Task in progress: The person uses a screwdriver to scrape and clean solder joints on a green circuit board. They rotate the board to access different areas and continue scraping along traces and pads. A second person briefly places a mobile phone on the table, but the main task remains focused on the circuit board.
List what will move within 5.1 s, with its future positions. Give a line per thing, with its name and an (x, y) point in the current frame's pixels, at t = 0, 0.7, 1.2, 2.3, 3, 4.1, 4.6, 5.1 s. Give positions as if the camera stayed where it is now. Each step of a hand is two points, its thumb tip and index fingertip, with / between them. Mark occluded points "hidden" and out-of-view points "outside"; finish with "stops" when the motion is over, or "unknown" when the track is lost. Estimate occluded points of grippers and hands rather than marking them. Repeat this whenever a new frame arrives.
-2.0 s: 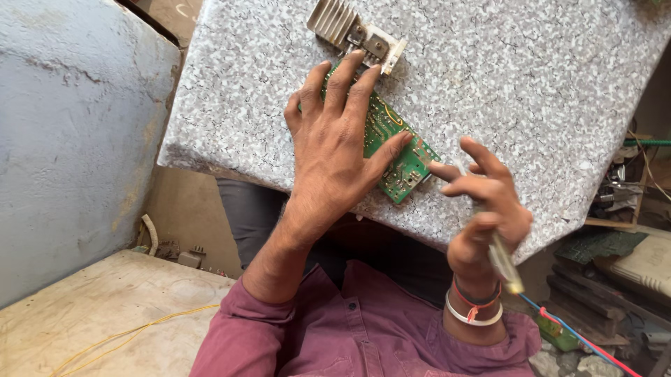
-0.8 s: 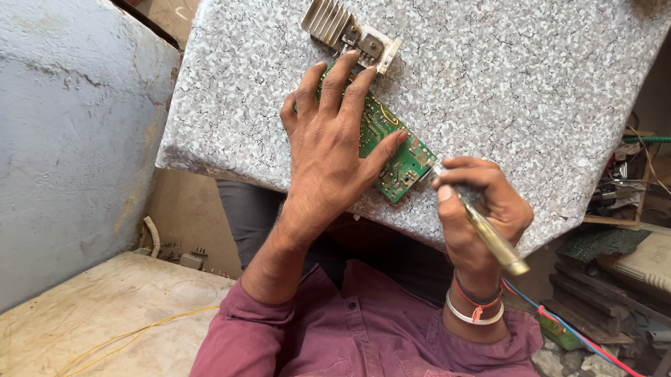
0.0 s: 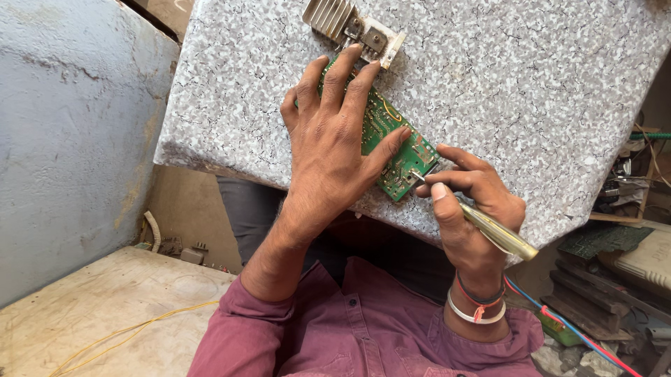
clear yellowish tester screwdriver: (476, 217) (491, 221) (492, 220) (482, 215) (485, 219) (485, 224) (479, 229) (475, 228)
right hand: (437, 185)/(433, 177) (458, 186)/(447, 181) (456, 186)/(445, 181) (444, 183)/(434, 180) (451, 185)/(443, 177) (447, 194)/(441, 186) (438, 198)/(434, 188) (433, 198)/(428, 189)

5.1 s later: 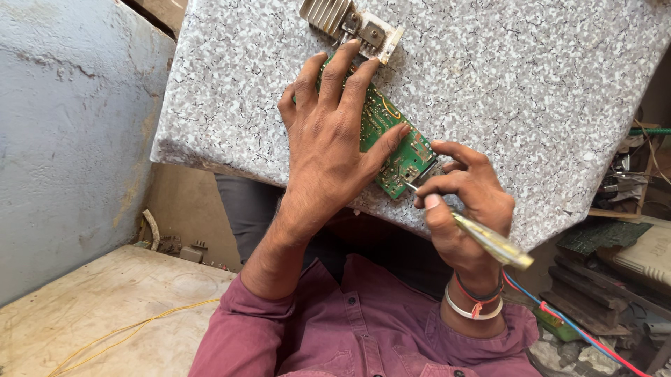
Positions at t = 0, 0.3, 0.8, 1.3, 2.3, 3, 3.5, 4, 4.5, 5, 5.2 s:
clear yellowish tester screwdriver: (470, 226) (466, 225) (465, 224) (470, 226) (467, 224) (468, 225) (469, 226) (487, 215) (500, 214) (486, 217) (485, 216)
right hand: (428, 197)/(424, 188) (428, 197)/(421, 186) (425, 196)/(418, 185) (428, 199)/(422, 188) (425, 199)/(419, 187) (428, 194)/(423, 183) (431, 195)/(425, 186) (456, 179)/(445, 173) (468, 178)/(474, 166) (450, 181)/(460, 181) (449, 182)/(460, 180)

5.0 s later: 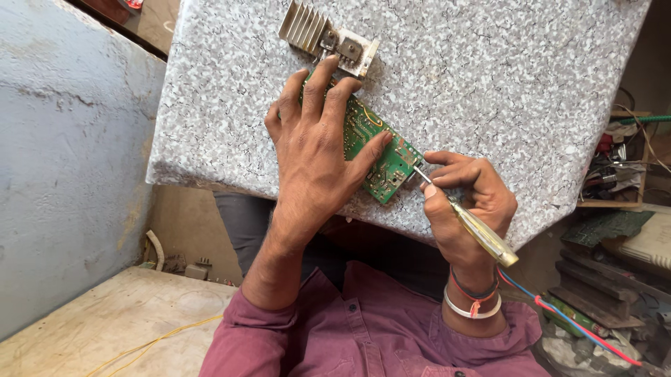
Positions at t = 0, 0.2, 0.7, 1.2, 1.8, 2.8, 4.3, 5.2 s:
green circuit board: (354, 136) (354, 136) (352, 136) (352, 137) (350, 137) (362, 147) (367, 145) (369, 149)
clear yellowish tester screwdriver: (467, 218) (465, 217) (463, 218) (462, 216) (454, 200) (447, 213) (443, 195) (428, 202)
left hand: (386, 136)/(352, 81) (385, 139)/(353, 84) (384, 139)/(350, 84) (386, 143)/(355, 88) (336, 110)/(301, 70) (365, 128)/(346, 68) (369, 136)/(347, 62) (372, 139)/(362, 71)
right hand: (430, 186)/(439, 185) (428, 186)/(439, 184) (424, 188)/(433, 185) (427, 184)/(438, 177) (424, 167)/(430, 145) (407, 186)/(416, 165) (408, 175)/(416, 148) (391, 186)/(400, 159)

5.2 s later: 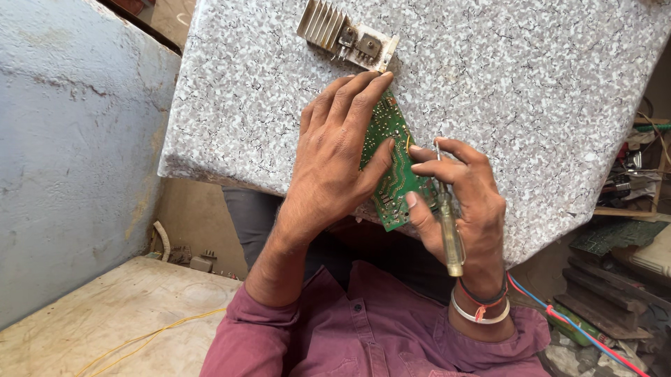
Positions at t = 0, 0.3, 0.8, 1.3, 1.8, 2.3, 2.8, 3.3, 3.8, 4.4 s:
clear yellowish tester screwdriver: (447, 209) (440, 211) (452, 210) (494, 207) (473, 209) (483, 206) (455, 201) (452, 197) (464, 189) (455, 193)
left hand: (390, 143)/(385, 75) (391, 143)/(386, 76) (392, 145)/(389, 79) (396, 155)/(395, 79) (399, 155)/(398, 83) (398, 150)/(396, 78) (404, 163)/(394, 78) (408, 180)/(404, 83) stops
right hand: (408, 192)/(419, 164) (403, 201)/(414, 169) (408, 204)/(421, 171) (465, 182)/(457, 159) (439, 188)/(457, 177) (477, 199)/(462, 186) (438, 192)/(440, 178) (435, 187)/(441, 174) (441, 186)/(459, 174) (427, 190)/(444, 173)

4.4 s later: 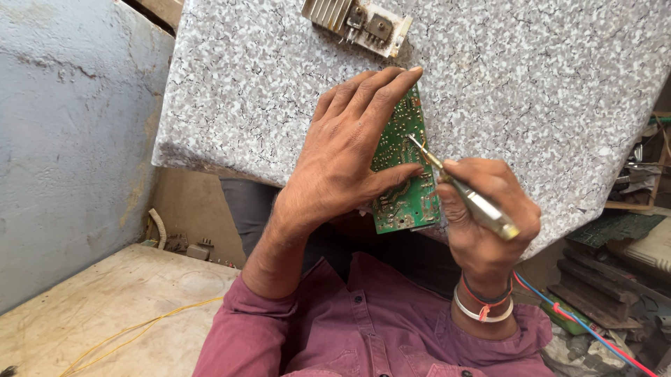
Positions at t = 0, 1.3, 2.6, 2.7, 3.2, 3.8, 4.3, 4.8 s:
green circuit board: (397, 152) (400, 152) (435, 92) (435, 92) (437, 130) (440, 119) stops
clear yellowish tester screwdriver: (463, 188) (485, 192) (495, 173) (491, 174) (492, 192) (487, 181) (485, 184) (519, 192)
left hand: (416, 174)/(412, 69) (429, 193)/(406, 61) (388, 171)/(405, 60) (382, 164)/(402, 59) (360, 139)/(382, 66) (417, 159)/(390, 69) (418, 161)/(393, 74) (415, 164)/(391, 75)
right hand: (435, 184)/(453, 167) (464, 189)/(464, 175) (483, 170)/(479, 151) (479, 171)/(474, 155) (485, 186)/(469, 175) (472, 178)/(468, 162) (475, 181)/(464, 168) (517, 189)/(500, 178)

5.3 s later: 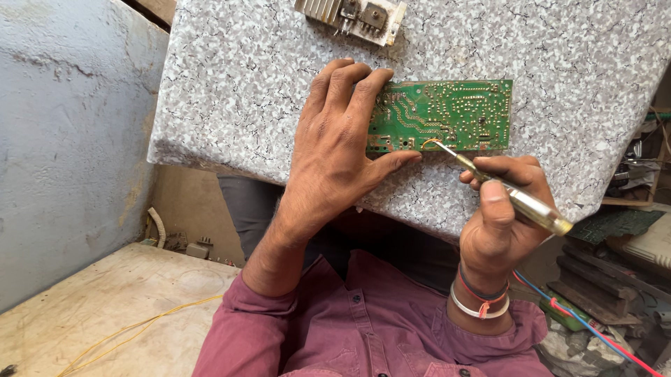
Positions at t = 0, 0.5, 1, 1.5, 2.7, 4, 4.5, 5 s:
green circuit board: (435, 116) (434, 116) (435, 115) (434, 116) (422, 106) stops
clear yellowish tester screwdriver: (502, 186) (495, 197) (475, 199) (477, 207) (490, 201) (485, 202) stops
left hand: (414, 159)/(385, 71) (415, 160)/(388, 71) (408, 158)/(390, 72) (410, 161)/(389, 74) (406, 162)/(413, 137) (403, 168)/(402, 158) (407, 164)/(395, 150) (406, 149)/(401, 134)
right hand: (492, 187)/(482, 171) (485, 193)/(473, 180) (464, 187)/(449, 164) (458, 186)/(448, 172) (473, 184)/(455, 163) (469, 181)/(446, 165) (462, 179)/(458, 154) (455, 181)/(455, 175)

